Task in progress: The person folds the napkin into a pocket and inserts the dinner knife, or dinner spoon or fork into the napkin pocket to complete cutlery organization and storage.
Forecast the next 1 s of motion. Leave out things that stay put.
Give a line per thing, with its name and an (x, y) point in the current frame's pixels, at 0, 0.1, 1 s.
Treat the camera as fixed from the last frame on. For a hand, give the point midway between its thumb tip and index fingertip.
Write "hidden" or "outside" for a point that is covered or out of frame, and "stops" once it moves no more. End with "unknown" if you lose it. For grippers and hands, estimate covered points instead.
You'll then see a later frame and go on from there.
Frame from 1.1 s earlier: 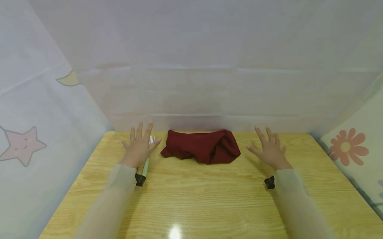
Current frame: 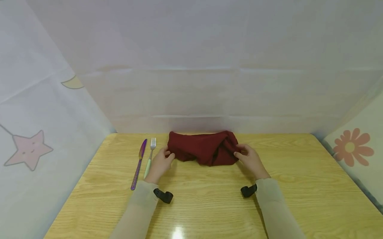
left hand: (166, 149) (167, 150) (162, 138)
right hand: (231, 148) (230, 149) (261, 132)

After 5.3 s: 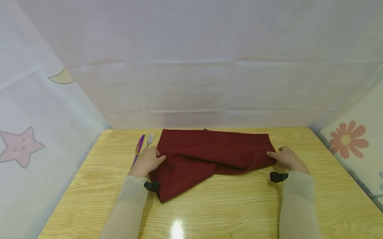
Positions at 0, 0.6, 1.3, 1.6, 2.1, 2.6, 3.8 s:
dark red cloth napkin: (206, 155) (206, 154) (208, 151) (208, 152) (211, 153) (211, 161) hidden
left hand: (158, 159) (164, 168) (156, 147) (166, 159) (153, 146) (157, 169) unknown
right hand: (266, 153) (259, 141) (266, 140) (259, 150) (273, 135) (263, 137) unknown

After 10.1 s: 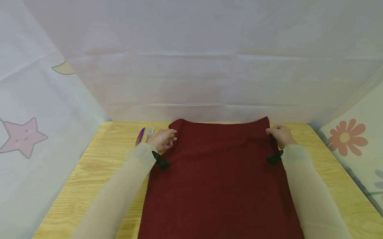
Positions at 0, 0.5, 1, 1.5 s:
left hand: (171, 131) (175, 127) (180, 127) (190, 134)
right hand: (261, 132) (259, 125) (267, 120) (261, 119)

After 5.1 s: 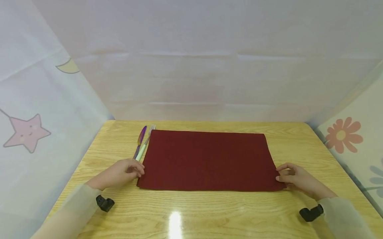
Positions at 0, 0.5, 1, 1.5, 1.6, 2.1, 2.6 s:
dark red cloth napkin: (209, 161) (210, 160) (209, 160) (212, 160) (216, 160) (222, 162) (221, 162)
left hand: (137, 174) (143, 168) (141, 176) (145, 176) (150, 177) (154, 181) (157, 175)
right hand: (271, 174) (272, 174) (272, 178) (277, 181) (280, 180) (288, 177) (278, 176)

